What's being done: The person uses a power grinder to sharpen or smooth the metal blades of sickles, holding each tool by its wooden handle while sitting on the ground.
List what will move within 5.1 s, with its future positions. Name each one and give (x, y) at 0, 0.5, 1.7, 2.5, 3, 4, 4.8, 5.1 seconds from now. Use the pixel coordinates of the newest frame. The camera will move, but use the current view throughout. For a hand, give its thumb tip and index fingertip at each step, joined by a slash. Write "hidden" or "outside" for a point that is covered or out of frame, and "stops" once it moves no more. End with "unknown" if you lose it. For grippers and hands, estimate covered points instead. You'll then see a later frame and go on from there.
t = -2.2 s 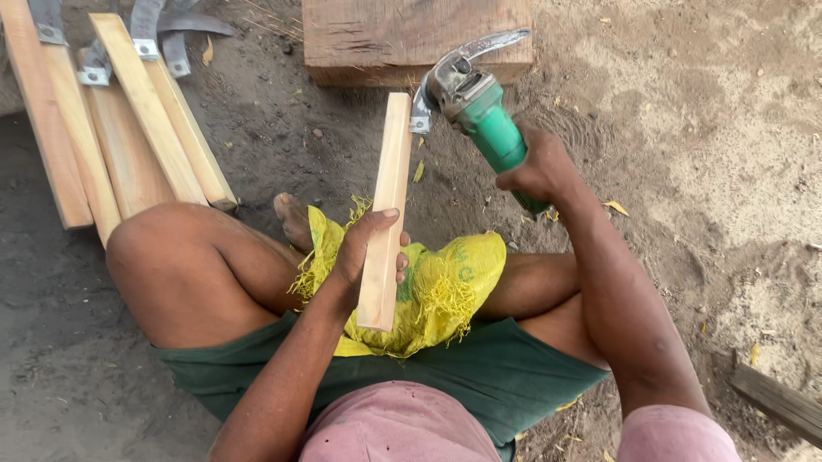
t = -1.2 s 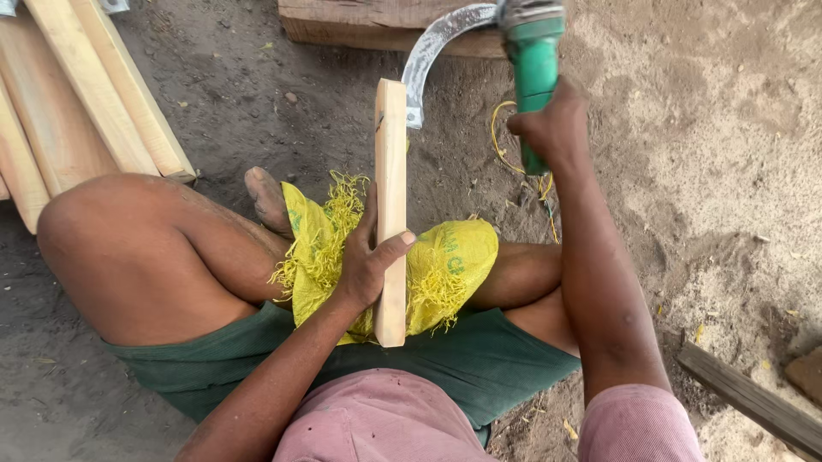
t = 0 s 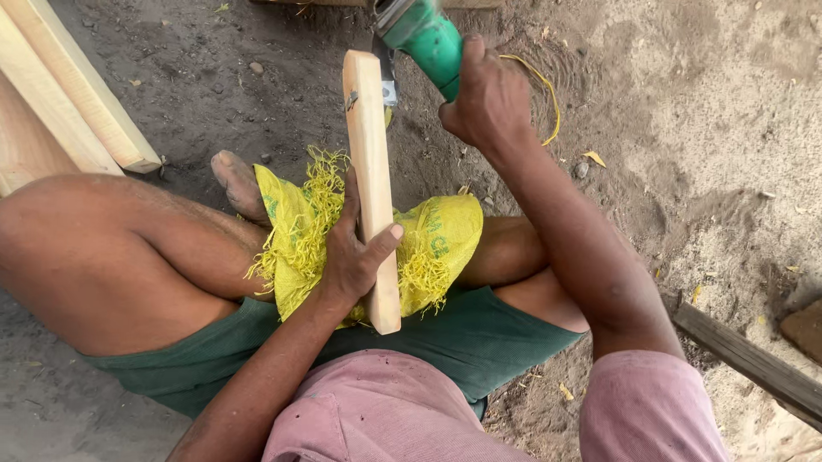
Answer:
green angle grinder: (434, 45) (485, 37) (456, 54) (515, 38) (499, 42) outside (500, 88) (498, 92)
curved sickle blade on wooden handle: (370, 173) (371, 183) (344, 180) outside outside (274, 45) (326, 107) (369, 136)
left hand: (398, 233)/(350, 169) (389, 227)/(362, 174) (345, 200)/(363, 206) outside outside (338, 70)/outside (363, 133)/(317, 36) (379, 160)/(380, 148)
right hand: (468, 99)/(477, 57) (483, 100)/(512, 51) (463, 119)/(483, 71) (505, 109)/(517, 62) (499, 112)/(515, 70) (563, 55)/(580, 3) (502, 164)/(513, 98) (499, 171)/(504, 112)

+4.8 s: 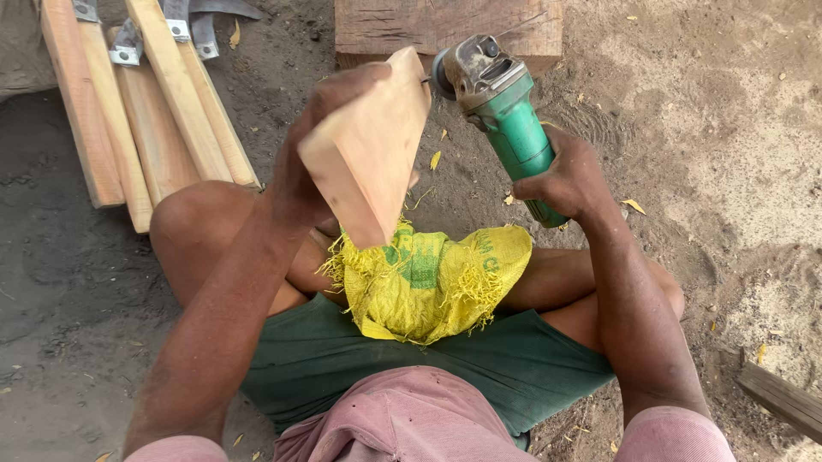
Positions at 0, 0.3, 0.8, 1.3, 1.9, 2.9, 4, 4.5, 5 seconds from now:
green angle grinder: (512, 131) (511, 135) (509, 127) (521, 110) (621, 102) (629, 110) (612, 131) (613, 155) (613, 174)
curved sickle blade on wooden handle: (375, 141) (405, 164) (405, 192) (401, 203) (344, 23) (341, 82) (364, 135) (202, 106) hidden
left hand: (401, 161)/(372, 91) (412, 184)/(414, 170) (408, 237)/(409, 229) (408, 244)/(408, 236) (417, 87)/(302, 16) (384, 79)/outside (394, 79)/(350, 8) (227, 135)/(155, 48) outside
right hand: (517, 192)/(524, 140) (514, 198)/(518, 151) (514, 179)/(523, 143) (519, 156)/(536, 131) (568, 158)/(584, 115) (568, 168)/(581, 127) (566, 178)/(595, 132) (518, 148)/(533, 109) (600, 159)/(600, 136)

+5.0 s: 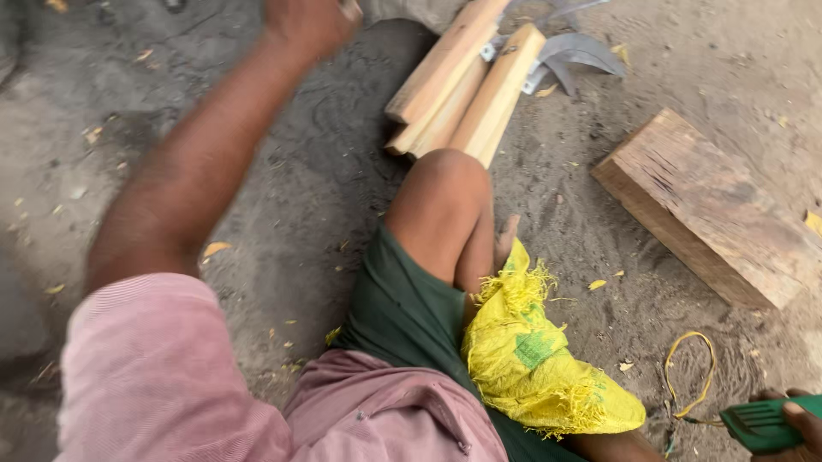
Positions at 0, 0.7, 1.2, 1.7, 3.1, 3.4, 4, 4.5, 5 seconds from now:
green angle grinder: (777, 424) (809, 413) outside (782, 332) (733, 305) (749, 314) (722, 303) (717, 305) (718, 310)
curved sickle blade on pinkish wooden handle: (450, 58) (477, 71) (638, 228) (625, 249) (594, 243) (614, 247) (624, 252) (621, 253) (614, 250)
left hand: (363, 28)/(337, 4) (507, 28)/(496, 31) (570, 284)/(611, 196) (582, 279)/(603, 242) (578, 259)/(582, 255) (602, 229)/(627, 264) (629, 213)/(668, 250) (627, 220)/(663, 253) (612, 217)/(645, 252)
right hand: (776, 400)/(791, 383) (791, 414)/(792, 394) (803, 391)/outside (730, 348)/(787, 339) (694, 336)/(758, 307) (702, 335)/(761, 315) (682, 332)/(730, 303) (672, 332)/(717, 306) (678, 339)/(729, 313)

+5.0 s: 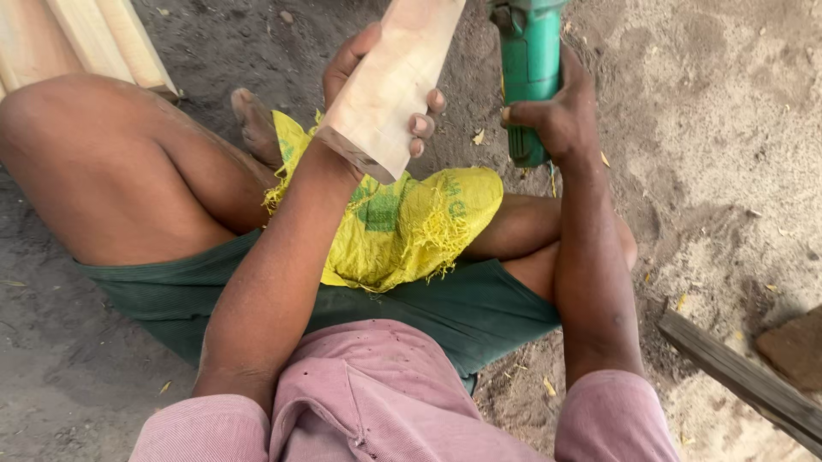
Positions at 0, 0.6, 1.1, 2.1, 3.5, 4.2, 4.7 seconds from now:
green angle grinder: (530, 58) (520, 56) (525, 50) (513, 28) (519, 5) outside (513, 19)
curved sickle blade on pinkish wooden handle: (396, 77) (393, 80) (387, 77) (366, 55) (381, 65) (382, 49) (376, 54)
left hand: (369, 28)/(431, 50) (408, 77)/(406, 74) (372, 62)/(420, 72) (364, 104)/(364, 44) (374, 131)/(357, 56) (381, 127)/(352, 48) (372, 121)/(361, 51)
right hand: (511, 114)/(540, 52) (509, 110)/(528, 57) (507, 103)/(526, 46) (503, 88)/(530, 21) (502, 62)/outside (491, 58)/outside (499, 82)/(528, 28)

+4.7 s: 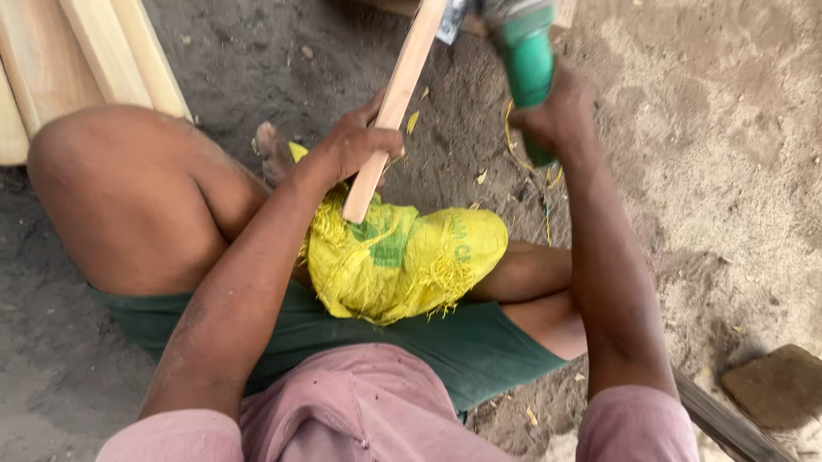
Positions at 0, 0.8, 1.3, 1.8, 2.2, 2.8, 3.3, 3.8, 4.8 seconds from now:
green angle grinder: (527, 64) (569, 27) (545, 35) (569, 61) (549, 108) (534, 66) (530, 55) (520, 71) (584, 31)
curved sickle blade on pinkish wooden handle: (401, 92) (392, 135) (385, 144) (420, 128) (427, 141) (419, 127) (414, 121) (409, 113) (413, 126)
left hand: (394, 152)/(386, 89) (400, 192)/(380, 133) (403, 192)/(380, 154) (443, 182)/(395, 129) (453, 178)/(401, 125) (432, 165)/(422, 147) (404, 151)/(412, 174) (399, 140)/(406, 159) (417, 207)/(392, 110)
right hand: (512, 120)/(540, 72) (538, 84)/(588, 29) (524, 91)/(567, 41) (552, 75)/(578, 50) (524, 87)/(547, 70) (520, 100)/(555, 49) (521, 122)/(544, 68) (516, 124)/(539, 71) (549, 79)/(600, 38)

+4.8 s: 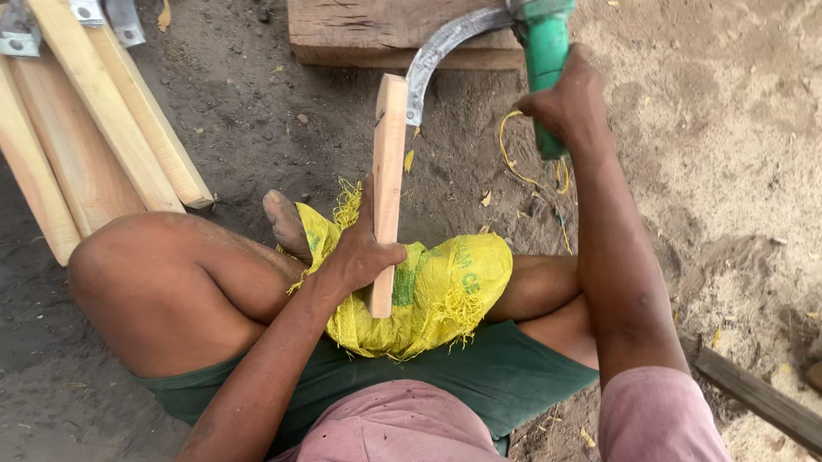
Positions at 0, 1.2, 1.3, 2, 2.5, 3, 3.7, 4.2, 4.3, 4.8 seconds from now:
green angle grinder: (546, 54) (544, 71) (551, 63) (479, 81) (528, 97) (501, 92) (466, 92) (462, 86) (455, 103) (442, 82)
curved sickle blade on pinkish wooden handle: (388, 177) (388, 173) (388, 175) (385, 175) (382, 188) (378, 183) (366, 172) (364, 172) (362, 176) (363, 193)
left hand: (403, 251)/(367, 166) (399, 256)/(367, 173) (401, 254)/(365, 168) (399, 255)/(367, 172) (406, 219)/(361, 178) (396, 220)/(376, 164) (373, 209)/(380, 197) (367, 210)/(378, 217) (368, 212)/(376, 212) (386, 255)/(373, 217)
right hand: (521, 105)/(564, 56) (522, 105)/(566, 54) (519, 109)/(564, 64) (485, 130)/(510, 65) (517, 109)/(537, 78) (492, 118)/(515, 69) (475, 145)/(488, 87) (464, 153)/(485, 102) (464, 152)/(480, 104) (454, 142)/(478, 99)

